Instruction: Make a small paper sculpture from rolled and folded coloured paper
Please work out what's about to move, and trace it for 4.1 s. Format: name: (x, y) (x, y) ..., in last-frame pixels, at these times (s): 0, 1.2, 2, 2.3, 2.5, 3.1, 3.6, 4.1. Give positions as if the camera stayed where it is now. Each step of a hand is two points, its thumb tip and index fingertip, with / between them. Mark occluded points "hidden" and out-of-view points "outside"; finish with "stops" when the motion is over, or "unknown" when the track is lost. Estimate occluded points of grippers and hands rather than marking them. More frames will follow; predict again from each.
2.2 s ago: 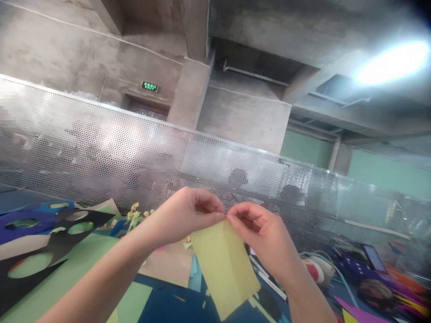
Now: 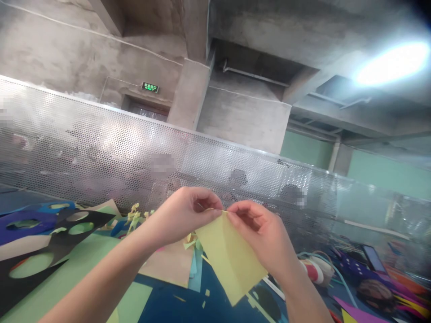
pale yellow-green paper strip with rolled end: (230, 254) (232, 256) (230, 250) (230, 247) (230, 251) (230, 245) (231, 245) (220, 259)
left hand: (220, 210)/(220, 216) (222, 211)/(220, 217) (220, 213)/(219, 217) (219, 210)/(220, 217) (219, 211)/(220, 215) (218, 207)/(221, 211) (218, 205)/(219, 207) (216, 217)/(220, 220)
right hand: (232, 215)/(229, 215) (231, 215)/(229, 216) (233, 215)/(231, 217) (233, 214)/(231, 216) (233, 213)/(230, 216) (235, 211)/(231, 213) (238, 209)/(234, 210) (226, 219)/(222, 217)

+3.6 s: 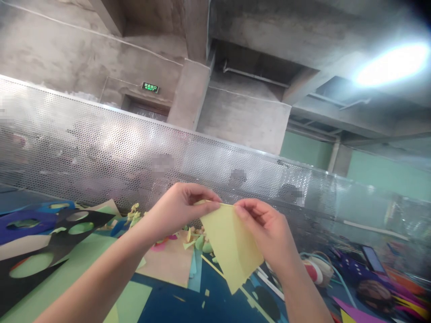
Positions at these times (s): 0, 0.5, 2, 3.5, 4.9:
pale yellow-green paper strip with rolled end: (232, 245) (220, 258) (200, 264) (215, 257) (213, 257)
left hand: (219, 205)/(220, 207) (217, 217)/(220, 220) (217, 214)/(215, 217) stops
right hand: (239, 208)/(235, 210) (227, 219)/(223, 217) (222, 225)/(221, 227) (224, 226)/(225, 228) (227, 223)/(225, 223)

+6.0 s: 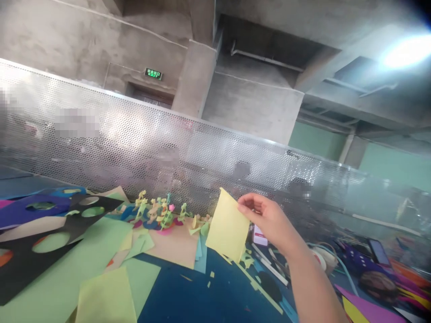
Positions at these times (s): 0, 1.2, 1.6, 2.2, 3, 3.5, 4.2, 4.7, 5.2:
pale yellow-green paper strip with rolled end: (228, 227) (190, 244) outside outside outside outside outside outside outside
right hand: (240, 205)/(239, 207) (201, 221)/(199, 223) (204, 276)/(198, 280) (202, 283)/(205, 285) (203, 284)/(203, 290) (203, 284)/(200, 294) (201, 288)/(203, 292) stops

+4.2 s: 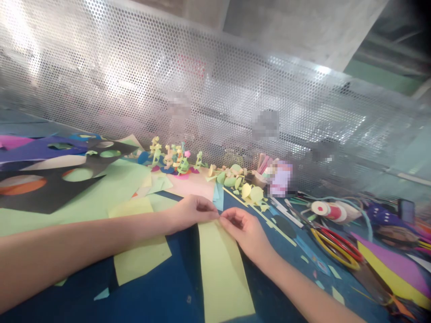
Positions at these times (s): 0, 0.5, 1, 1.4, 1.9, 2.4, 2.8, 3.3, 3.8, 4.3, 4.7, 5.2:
pale yellow-green paper strip with rolled end: (224, 268) (226, 264) (227, 262) (230, 255) (231, 259) (230, 255) (231, 256) (233, 255) stops
left hand: (220, 215)/(219, 217) (219, 213)/(218, 215) (219, 214)/(218, 216) (217, 205)/(220, 210) (218, 212)/(218, 215) (218, 208)/(219, 213) (217, 212)/(218, 212) (218, 207)/(219, 214) (218, 214)/(218, 215) stops

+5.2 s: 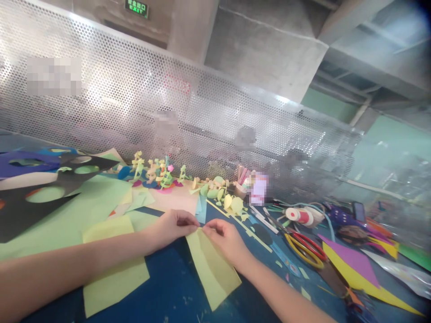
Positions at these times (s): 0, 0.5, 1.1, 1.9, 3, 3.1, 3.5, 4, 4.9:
pale yellow-green paper strip with rolled end: (213, 266) (214, 267) (211, 265) (211, 266) (209, 261) (208, 261) (207, 259) (207, 254) (205, 251)
left hand: (198, 227)/(200, 229) (199, 228)/(199, 231) (198, 228)/(199, 230) (199, 229)/(201, 230) (197, 229)/(200, 227) (197, 228)/(200, 227) (195, 226)/(199, 224) (194, 224)/(197, 224) (195, 219)/(197, 222)

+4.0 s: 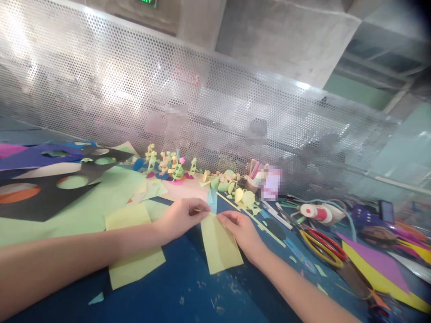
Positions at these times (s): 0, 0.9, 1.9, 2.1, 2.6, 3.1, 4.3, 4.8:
pale yellow-green paper strip with rolled end: (220, 243) (218, 240) (219, 238) (220, 237) (222, 238) (217, 237) (220, 235) (216, 235)
right hand: (218, 216)/(216, 220) (219, 216)/(219, 219) (220, 214)/(221, 217) (220, 214)/(221, 217) (221, 214)/(221, 216) (221, 215)/(223, 219) (221, 214)/(222, 213) (219, 215)/(217, 217)

